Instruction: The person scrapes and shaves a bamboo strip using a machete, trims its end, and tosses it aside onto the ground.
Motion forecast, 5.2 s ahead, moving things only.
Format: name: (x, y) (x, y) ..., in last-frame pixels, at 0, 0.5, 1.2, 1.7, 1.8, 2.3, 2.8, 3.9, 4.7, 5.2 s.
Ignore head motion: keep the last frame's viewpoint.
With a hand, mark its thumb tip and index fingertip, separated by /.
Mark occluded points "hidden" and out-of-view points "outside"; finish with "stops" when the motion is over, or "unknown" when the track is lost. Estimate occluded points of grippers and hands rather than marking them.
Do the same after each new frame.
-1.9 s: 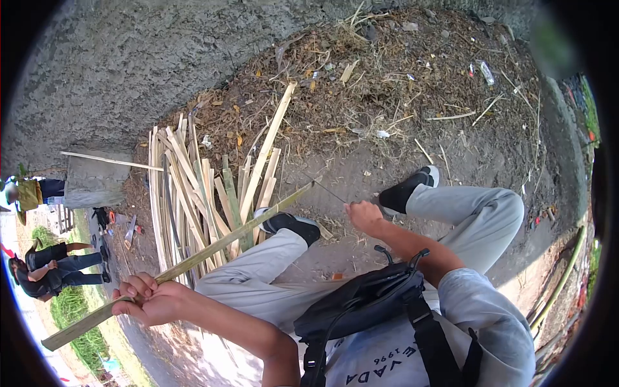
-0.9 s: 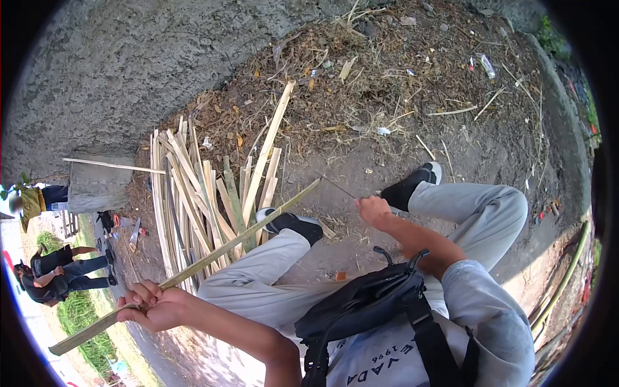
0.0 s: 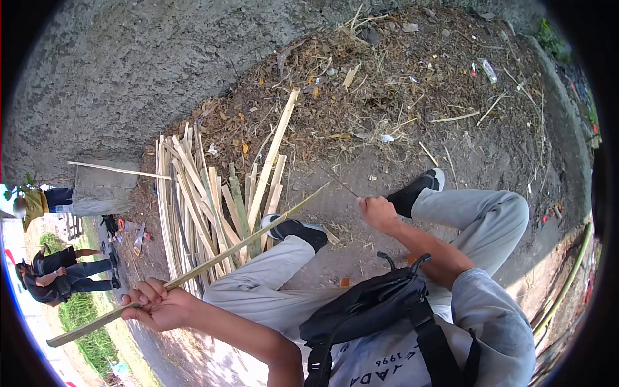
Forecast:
long flat bamboo strip: (205, 266) (211, 270) (219, 276) (211, 268) (209, 269) (222, 278) (225, 283) (206, 282) (164, 248) (156, 243)
dark-bladed machete: (344, 186) (295, 210) (290, 211) (306, 206) (332, 200) (291, 200) (314, 198) (330, 187) stops
left hand: (123, 319)/(126, 296) (126, 328)/(131, 305) (133, 341)/(146, 324) (125, 329)/(138, 313) (123, 327)/(136, 310) (141, 349)/(152, 332) (147, 353)/(153, 335) (137, 336)/(146, 322) (110, 270)/(115, 257) (113, 255)/(108, 243)
right hand: (359, 201)/(368, 208) (323, 223)/(334, 228) (321, 222)/(330, 228) (332, 223)/(341, 228) (341, 218)/(349, 223) (315, 216)/(321, 222) (319, 209)/(327, 216) (347, 203)/(356, 212) (354, 211)/(364, 219) (353, 207)/(364, 215)

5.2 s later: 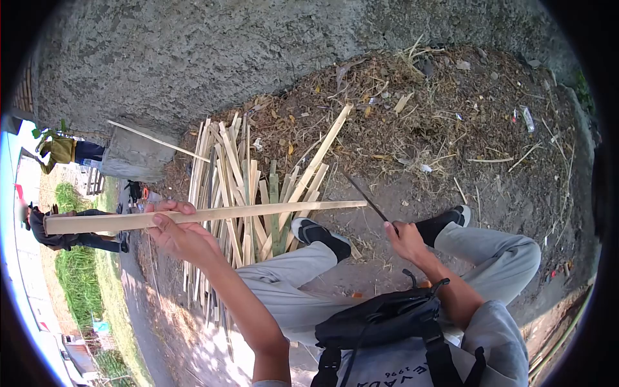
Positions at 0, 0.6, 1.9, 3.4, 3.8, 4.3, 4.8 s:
long flat bamboo strip: (203, 215) (194, 200) (247, 219) (218, 225) (221, 224) (210, 220) (192, 219)
dark-bladed machete: (371, 204) (378, 201) (332, 213) (415, 187) (415, 189) (413, 193) (309, 173)
left hand: (155, 215)/(151, 203) (179, 191)/(173, 177) (169, 237)/(199, 236) (211, 224)/(200, 218) (207, 225)/(203, 225) (206, 223)/(208, 226) (209, 222)/(214, 224)
right hand: (387, 225)/(394, 235) (389, 223)/(397, 232) (346, 229)/(349, 237) (420, 212)/(415, 228) (419, 212)/(414, 228) (413, 216)/(415, 230) (326, 223)/(340, 211)

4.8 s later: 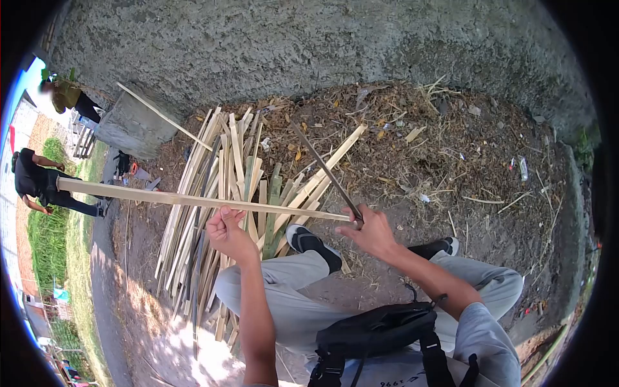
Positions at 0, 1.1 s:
long flat bamboo strip: (205, 201) (501, 79)
dark-bladed machete: (334, 180) (511, 47)
left hand: (223, 208)/(226, 212) (230, 215)/(209, 211)
right hand: (341, 231)/(356, 222) (502, 90)/(511, 101)

